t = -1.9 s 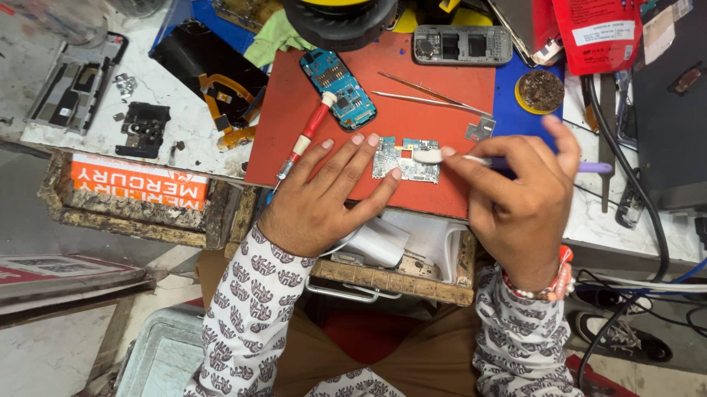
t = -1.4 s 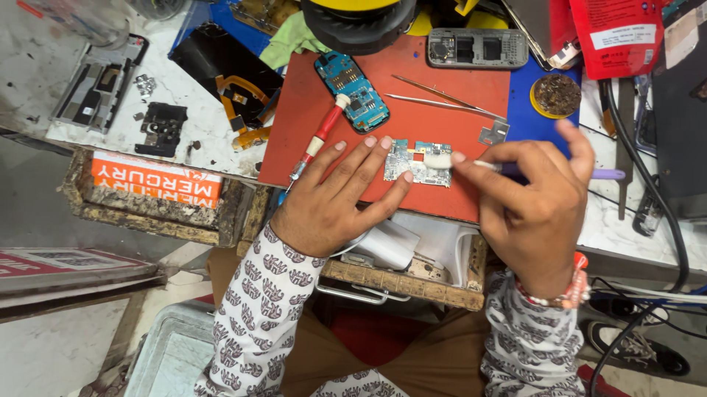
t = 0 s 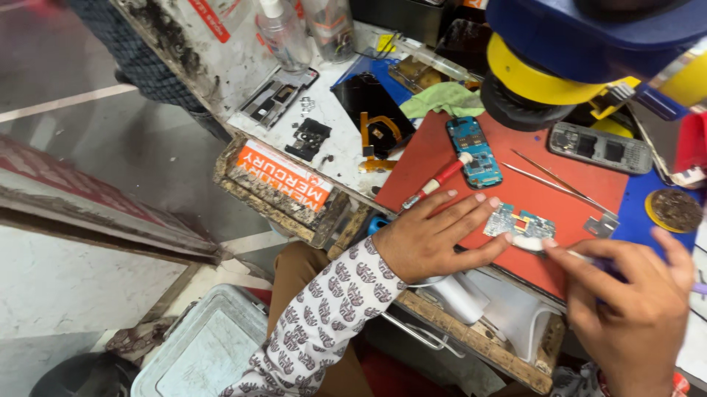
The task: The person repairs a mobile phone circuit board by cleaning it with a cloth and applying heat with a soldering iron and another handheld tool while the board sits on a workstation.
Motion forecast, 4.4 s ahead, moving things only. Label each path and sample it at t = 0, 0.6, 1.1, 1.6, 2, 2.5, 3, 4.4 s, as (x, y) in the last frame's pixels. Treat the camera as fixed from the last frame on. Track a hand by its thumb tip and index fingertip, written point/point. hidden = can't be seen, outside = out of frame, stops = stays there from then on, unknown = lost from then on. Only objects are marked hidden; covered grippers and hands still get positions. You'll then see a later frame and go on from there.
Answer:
purple and white toothbrush: (610, 266) (618, 266) (620, 264) (625, 264) (626, 268) (628, 261) (630, 263) (636, 261)
left hand: (474, 245)/(505, 234) (475, 247)/(506, 234) (474, 243)/(507, 232) (473, 248)/(507, 235) (476, 249)/(514, 236) (471, 250)/(512, 238) (469, 248)/(517, 238) (470, 241)/(521, 232)
right hand: (574, 262)/(559, 248) (577, 263)/(558, 242) (576, 264)/(558, 242) (581, 265)/(563, 240) (584, 267)/(567, 246) (597, 268)/(572, 243) (599, 265)/(565, 247) (582, 267)/(575, 252)

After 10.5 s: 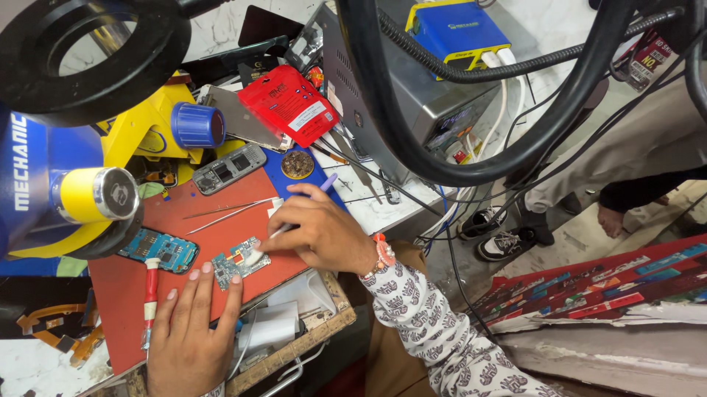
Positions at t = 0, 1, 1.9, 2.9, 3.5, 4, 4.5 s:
purple and white toothbrush: (292, 219) (289, 224) (279, 224) stops
right hand: (287, 244)/(260, 253) (289, 244)/(260, 255) (275, 245)/(256, 248) (272, 248)/(248, 260) (277, 249)/(251, 261) (282, 247)/(250, 262) (276, 248)/(251, 258)

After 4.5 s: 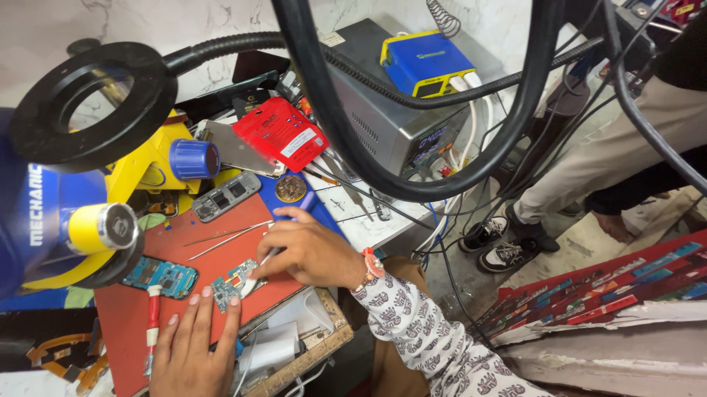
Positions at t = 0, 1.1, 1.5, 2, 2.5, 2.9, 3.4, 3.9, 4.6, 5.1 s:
purple and white toothbrush: (278, 244) (265, 245) (263, 253) (268, 241) (265, 251) (273, 256) (269, 255) (279, 247) (277, 240) (255, 260)
left hand: (222, 332)/(232, 299) (212, 341)/(214, 315) (214, 342)/(213, 318) (215, 341)/(215, 314) (210, 344)/(212, 318) (215, 346)/(225, 319) (214, 341)/(227, 302) (221, 338)/(234, 303) (222, 333)/(232, 295) (202, 349)/(212, 316)
right hand: (278, 265)/(255, 276) (271, 265)/(237, 277) (269, 270)/(240, 281) (268, 261)/(240, 271) (265, 269)/(241, 277) (272, 265)/(246, 277) (267, 274)/(248, 279) (279, 273)/(253, 285) (272, 269)/(252, 271) (264, 271)/(230, 284)

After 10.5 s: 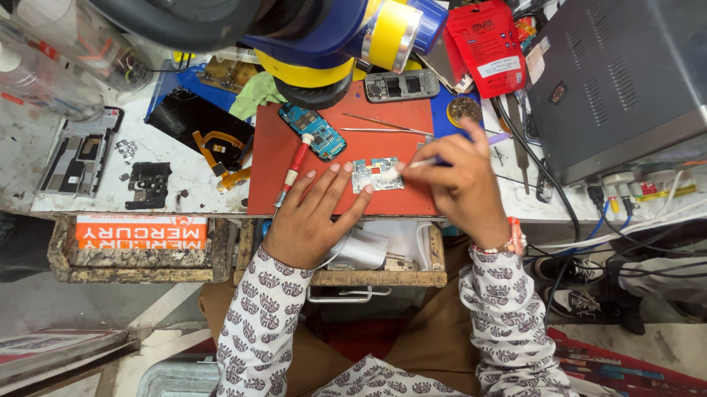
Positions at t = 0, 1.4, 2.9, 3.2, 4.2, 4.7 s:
purple and white toothbrush: (444, 158) (439, 166) (453, 155) (458, 155) (449, 155) (452, 166)

